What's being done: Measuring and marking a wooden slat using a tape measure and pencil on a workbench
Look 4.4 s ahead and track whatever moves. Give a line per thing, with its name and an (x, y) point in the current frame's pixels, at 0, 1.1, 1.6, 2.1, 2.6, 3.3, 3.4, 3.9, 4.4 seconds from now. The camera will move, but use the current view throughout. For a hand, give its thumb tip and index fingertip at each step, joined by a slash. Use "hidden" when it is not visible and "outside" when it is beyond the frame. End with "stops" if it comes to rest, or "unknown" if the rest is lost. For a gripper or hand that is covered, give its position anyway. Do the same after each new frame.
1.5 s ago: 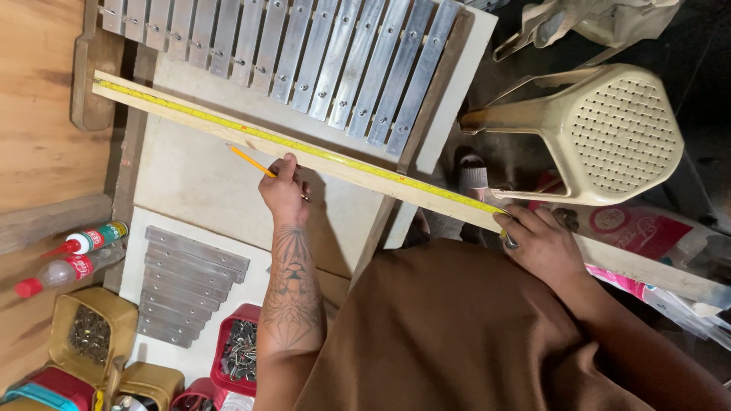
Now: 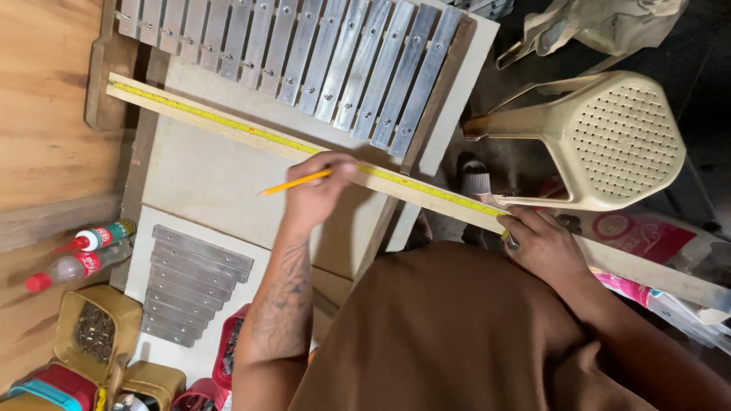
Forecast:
yellow pencil: (299, 180) (273, 93) (353, 151) (364, 169) (366, 161) (371, 160) (371, 160) (370, 159) (312, 165)
long pale wooden slat: (409, 193) (408, 190) (396, 187) stops
left hand: (354, 163)/(354, 158) (299, 140)/(296, 109) (354, 142)/(372, 140) (392, 173)/(399, 164) (392, 173)/(396, 170) (393, 175)/(395, 173) (393, 174)/(396, 172) (393, 175)/(398, 173) (342, 144)/(353, 147)

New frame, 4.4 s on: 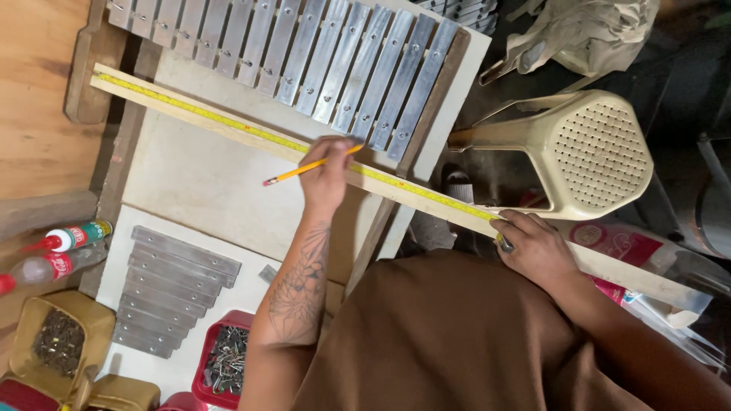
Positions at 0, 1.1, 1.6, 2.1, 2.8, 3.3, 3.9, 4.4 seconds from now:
yellow pencil: (313, 164) (310, 195) (314, 173) (314, 170) (314, 168) (314, 171) (307, 169) (303, 163)
tape measure with yellow blade: (302, 148) (323, 149) (325, 151) (326, 149) (328, 146) (326, 143) (313, 136) (299, 135)
long pale wooden slat: (395, 191) (425, 196) (431, 200) (439, 204) (437, 198) (433, 193) (411, 183) (387, 176)
left hand: (343, 145)/(354, 148) (342, 194)/(348, 198) (347, 177)/(351, 180) (346, 172)/(348, 176) (349, 170)/(351, 173) (350, 168)/(352, 172) (348, 164)/(347, 173) (346, 166)/(340, 178)

